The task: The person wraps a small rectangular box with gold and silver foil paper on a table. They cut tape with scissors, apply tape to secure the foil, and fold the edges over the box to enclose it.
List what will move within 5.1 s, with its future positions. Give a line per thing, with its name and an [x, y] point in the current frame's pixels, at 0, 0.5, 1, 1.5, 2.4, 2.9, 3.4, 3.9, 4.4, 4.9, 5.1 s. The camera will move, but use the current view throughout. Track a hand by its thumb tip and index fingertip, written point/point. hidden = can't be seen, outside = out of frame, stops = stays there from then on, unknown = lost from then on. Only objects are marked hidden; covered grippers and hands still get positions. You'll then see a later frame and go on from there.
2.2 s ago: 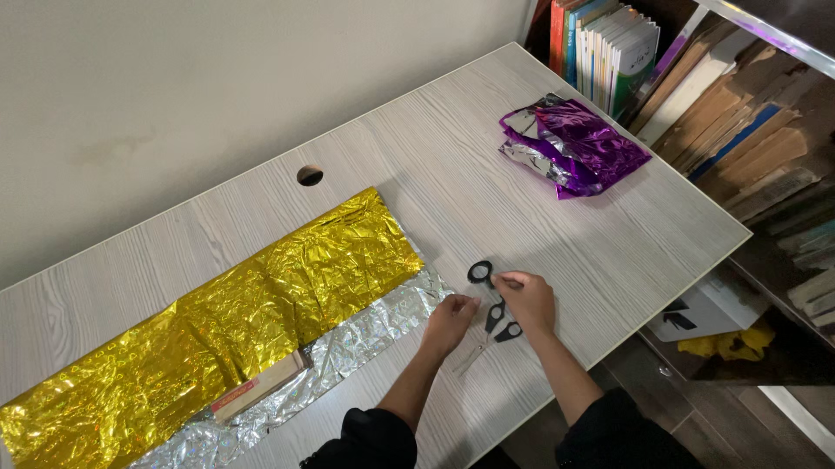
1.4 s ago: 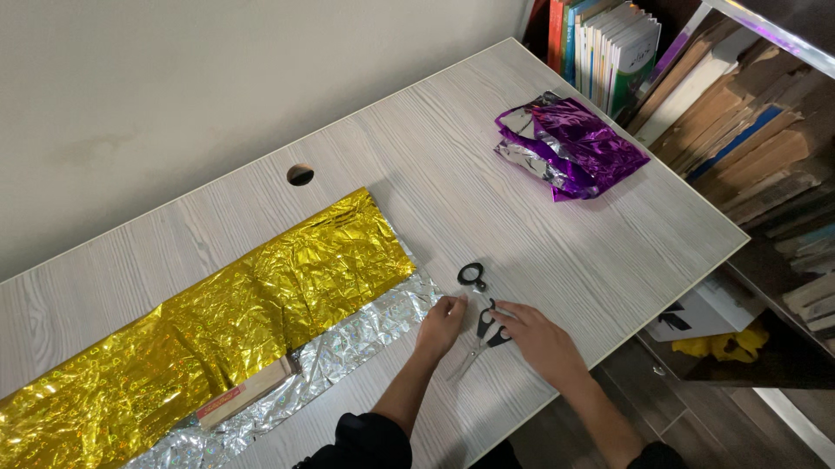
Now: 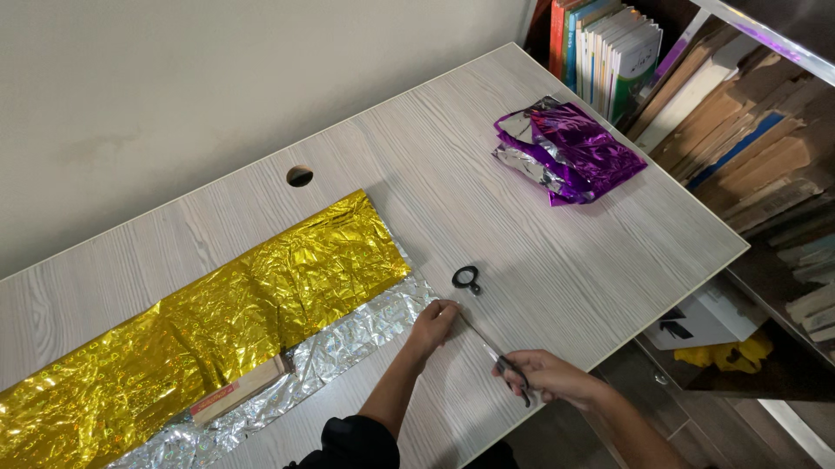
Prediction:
black-handled scissors: [498, 356] [500, 343] [495, 334] [489, 336] [491, 342] [501, 336] [502, 341] stops
roll of clear tape: hidden hidden hidden hidden hidden [441, 327] [467, 356] [470, 361] [470, 351] stops
left hand: [453, 307]/[458, 309] [452, 307]/[458, 310] [454, 305]/[457, 310] [453, 306]/[457, 311] [445, 306]/[449, 306] [454, 322]/[448, 312] [481, 364]/[468, 338] [489, 363]/[462, 340] [451, 328]/[452, 296] [449, 320]/[469, 286] [447, 321]/[469, 284]
right hand: [502, 372]/[497, 378] [504, 338]/[498, 365] [497, 334]/[491, 355] [494, 332]/[486, 360] [489, 342]/[487, 362] [525, 358]/[526, 347] [494, 320]/[498, 316] [476, 300]/[481, 302] [469, 303]/[478, 306] [478, 299]/[483, 298] [486, 305]/[491, 305]

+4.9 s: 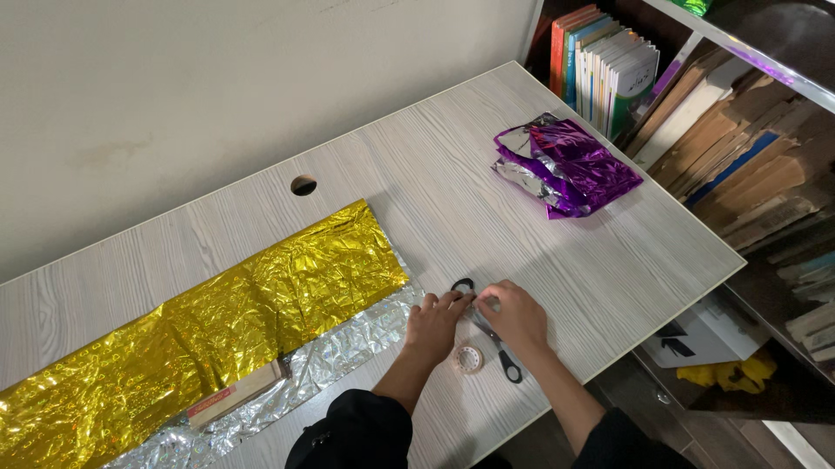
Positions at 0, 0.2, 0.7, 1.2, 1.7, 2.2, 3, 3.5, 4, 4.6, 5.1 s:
strip of clear tape: hidden hidden [482, 315] [502, 311] [505, 303] [493, 312] [481, 319] [367, 382] [287, 439] [246, 444] [237, 416]
left hand: [448, 325]/[469, 292] [446, 326]/[469, 291] [489, 324]/[466, 305] [498, 326]/[487, 322] [502, 323]/[492, 324] [493, 317]/[483, 319] [480, 340]/[483, 319] [323, 381]/[362, 377] [265, 453]/[281, 442] [227, 468]/[243, 454] [229, 455]/[235, 427]
right hand: [477, 304]/[482, 304] [484, 311]/[489, 311] [489, 307]/[489, 307] [513, 296]/[514, 297] [510, 290]/[512, 291] [500, 307]/[506, 306] [490, 315]/[484, 311] [373, 379]/[369, 379] [294, 437]/[299, 431] [256, 438]/[257, 433] [243, 414]/[252, 406]

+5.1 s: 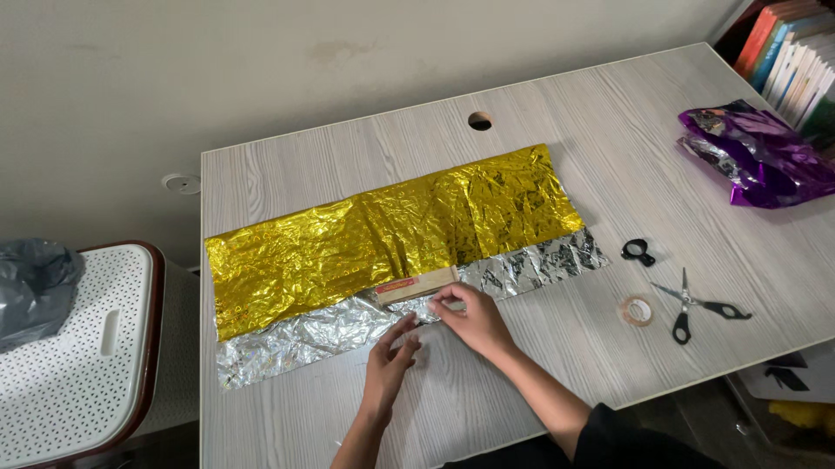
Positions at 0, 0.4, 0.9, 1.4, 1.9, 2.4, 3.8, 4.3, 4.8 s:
strip of clear tape: [425, 309] [398, 289] hidden hidden hidden hidden hidden hidden hidden
left hand: [413, 339]/[410, 320] [393, 313]/[385, 276] [384, 326]/[372, 285] [376, 324]/[370, 280] [375, 325]/[372, 275] [374, 329]/[372, 273] [367, 314]/[373, 275] [378, 311]/[380, 272] [396, 325]/[400, 280]
right hand: [433, 307]/[436, 304] [403, 296]/[405, 273] [379, 326]/[395, 288] [382, 327]/[392, 293] [382, 327]/[390, 295] [387, 330]/[389, 299] [417, 314]/[391, 286] [420, 316]/[401, 289] [447, 324]/[430, 287]

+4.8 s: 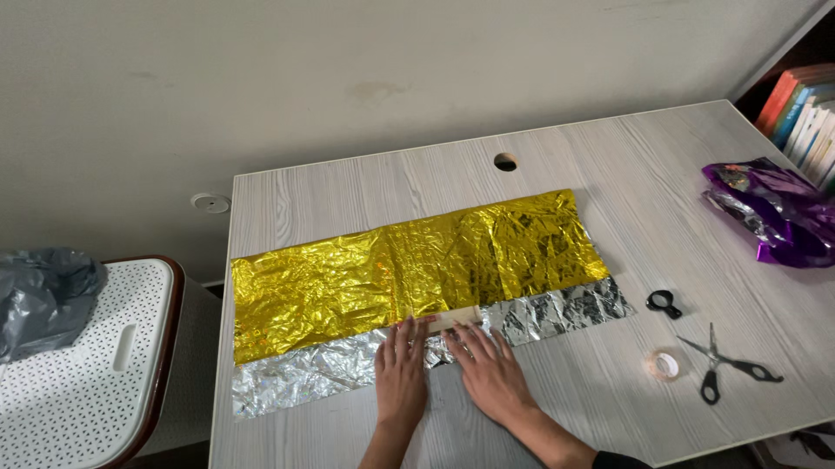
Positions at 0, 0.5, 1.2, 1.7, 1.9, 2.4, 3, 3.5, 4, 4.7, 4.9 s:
black-handled scissors: [719, 361] [719, 361] [719, 361] [719, 361] [719, 361] [719, 361] [719, 361] [705, 362] [697, 366] [675, 397] [681, 407]
roll of clear tape: [663, 365] [663, 365] [652, 366] [648, 372] [649, 378] [646, 371] [655, 361] [648, 361] [626, 351] [625, 362] [626, 362]
left hand: [410, 364]/[418, 319] [498, 374]/[507, 338] [611, 396]/[616, 362] [633, 370]/[654, 349] [638, 365]/[644, 360] [631, 370]/[628, 367] [622, 372]/[626, 358] [625, 391]/[646, 368] [621, 379]/[623, 351] [615, 374]/[617, 350] [614, 377]/[604, 356]
right hand: [463, 367]/[447, 327] [562, 383]/[555, 350] [662, 399]/[671, 366] [658, 387]/[676, 359] [665, 397]/[671, 361] [665, 389]/[658, 360] [706, 386]/[678, 345] [712, 399]/[744, 374] [697, 393]/[731, 369] [700, 430]/[711, 401] [701, 432]/[714, 412]

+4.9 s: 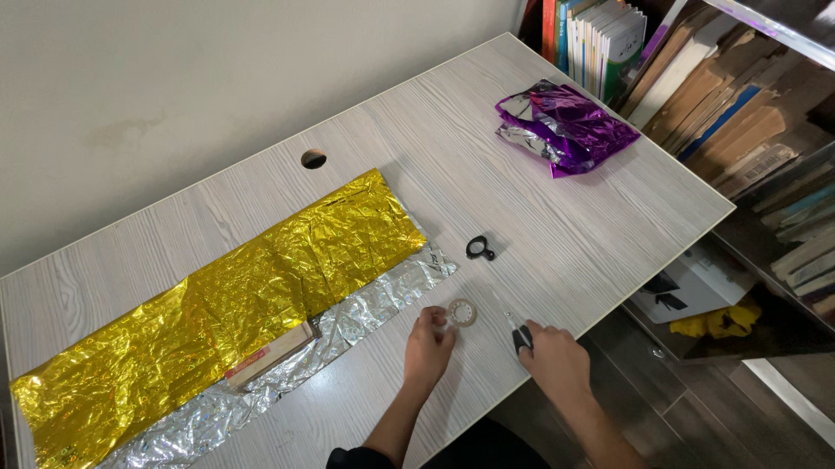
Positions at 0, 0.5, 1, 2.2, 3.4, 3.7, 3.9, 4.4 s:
black-handled scissors: [517, 332] [508, 316] [483, 349] [514, 284] [529, 283] [539, 283] [537, 283] [537, 297]
roll of clear tape: [462, 313] [462, 315] [462, 315] [505, 257] [512, 255] [515, 259] stops
left hand: [451, 331]/[440, 315] [445, 334]/[442, 320] [445, 338]/[444, 319] [484, 286]/[492, 258] [488, 283]/[484, 279] [482, 285]/[479, 280] [477, 288]/[476, 279] [487, 308]/[501, 272]
right hand: [526, 352]/[533, 329] [513, 341]/[526, 319] [478, 342]/[483, 365] [510, 276]/[513, 295] [532, 269]/[517, 284] [542, 271]/[529, 285] [538, 274]/[527, 287] [540, 296]/[530, 308]

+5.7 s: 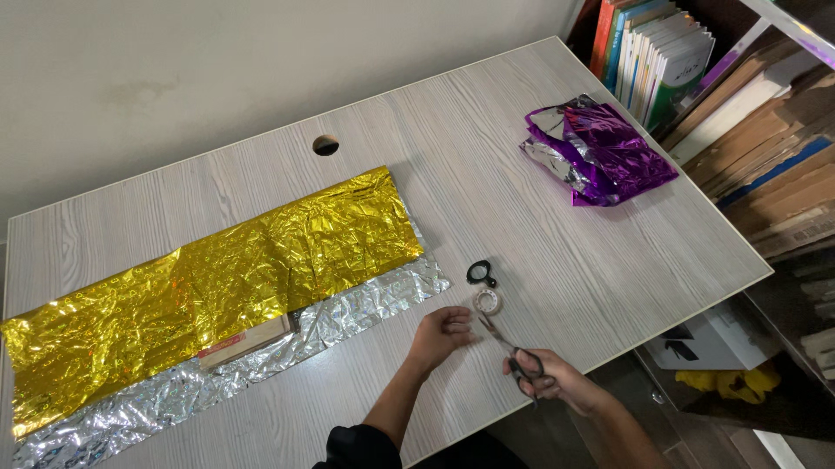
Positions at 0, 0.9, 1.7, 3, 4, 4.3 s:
black-handled scissors: [511, 352] [494, 345] [493, 340] [485, 367] [479, 357] [485, 355]
left hand: [473, 336]/[469, 315] [453, 333]/[441, 322] [448, 340]/[439, 332] [440, 327]/[437, 315] [415, 347]/[420, 335] [371, 357]/[376, 338]
right hand: [521, 347]/[510, 374] [491, 336]/[493, 366] [490, 333]/[492, 356] [479, 372]/[482, 382] [492, 361]/[493, 337] [400, 345]/[402, 353]

